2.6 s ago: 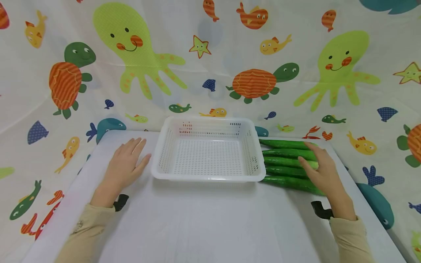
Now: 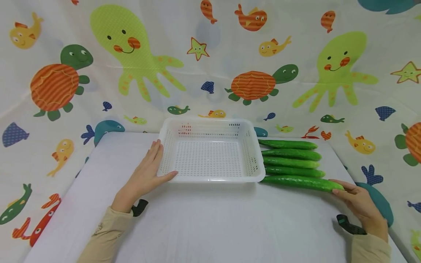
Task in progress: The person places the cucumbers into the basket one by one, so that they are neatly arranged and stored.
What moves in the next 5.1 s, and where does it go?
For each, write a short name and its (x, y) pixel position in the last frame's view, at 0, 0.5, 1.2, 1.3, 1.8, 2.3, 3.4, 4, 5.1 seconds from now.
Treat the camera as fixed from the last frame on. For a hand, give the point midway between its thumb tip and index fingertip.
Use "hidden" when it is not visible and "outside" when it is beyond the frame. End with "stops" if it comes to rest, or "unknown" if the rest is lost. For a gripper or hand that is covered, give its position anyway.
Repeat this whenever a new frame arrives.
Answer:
green cucumber: (303, 183) (297, 162) (287, 129) (282, 125) (244, 111) (212, 117) (207, 136) (206, 140) (206, 148)

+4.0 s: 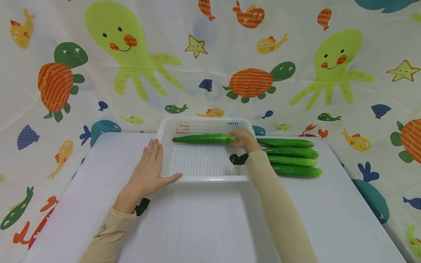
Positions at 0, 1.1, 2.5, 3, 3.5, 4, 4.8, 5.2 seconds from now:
green cucumber: (205, 139) (207, 147) stops
green cucumber: (291, 170) (291, 170) (291, 169) (292, 170) (296, 168) (299, 162) (301, 133) (285, 123)
right hand: (227, 134) (278, 126) (306, 169) (307, 172) (313, 171) (320, 168) (326, 139) (311, 127)

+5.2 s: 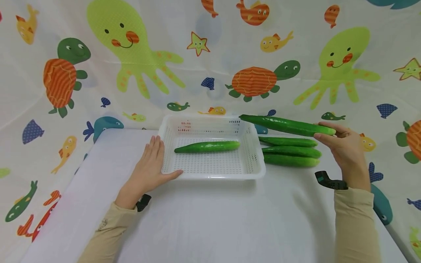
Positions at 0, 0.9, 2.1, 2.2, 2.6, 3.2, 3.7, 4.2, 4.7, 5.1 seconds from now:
green cucumber: (288, 126) (229, 127) (209, 143) (209, 141) (210, 143) (209, 142) (208, 140) stops
right hand: (315, 129) (249, 120) (223, 137) (223, 136) (223, 142) (227, 147) (227, 145) (229, 146) (230, 144) (233, 129)

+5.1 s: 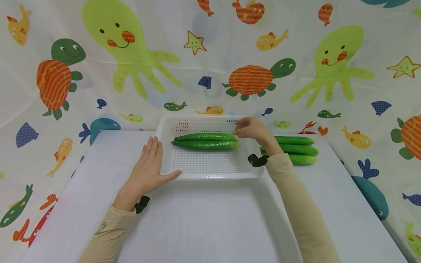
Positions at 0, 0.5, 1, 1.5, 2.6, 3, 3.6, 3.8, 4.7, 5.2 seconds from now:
light green cucumber: (297, 159) (297, 159) (297, 159) (297, 159) (288, 161) (292, 160) (301, 144) (303, 135) (257, 112) (220, 120)
right hand: (231, 128) (262, 119) (314, 124) (321, 141) (301, 163) (307, 161) (324, 146) (326, 139) (280, 113) (242, 117)

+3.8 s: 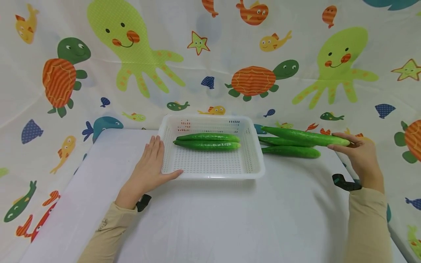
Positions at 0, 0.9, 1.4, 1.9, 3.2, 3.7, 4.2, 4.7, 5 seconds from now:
light green cucumber: (305, 137) (260, 113) (223, 120) (210, 135) (205, 154) stops
right hand: (329, 140) (283, 114) (245, 118) (228, 129) (226, 153) (229, 149) (234, 134) (266, 117) (296, 115)

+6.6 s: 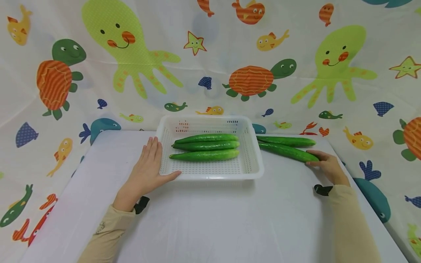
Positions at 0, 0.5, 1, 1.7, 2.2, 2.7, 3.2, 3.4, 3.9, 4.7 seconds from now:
green cucumber: (289, 152) (290, 152) (294, 149) (302, 132) (293, 119) (268, 111) (236, 119) (225, 127) (210, 150) (206, 161)
right hand: (304, 156) (303, 157) (311, 152) (327, 136) (319, 123) (298, 114) (262, 116) (250, 122) (230, 139) (225, 155)

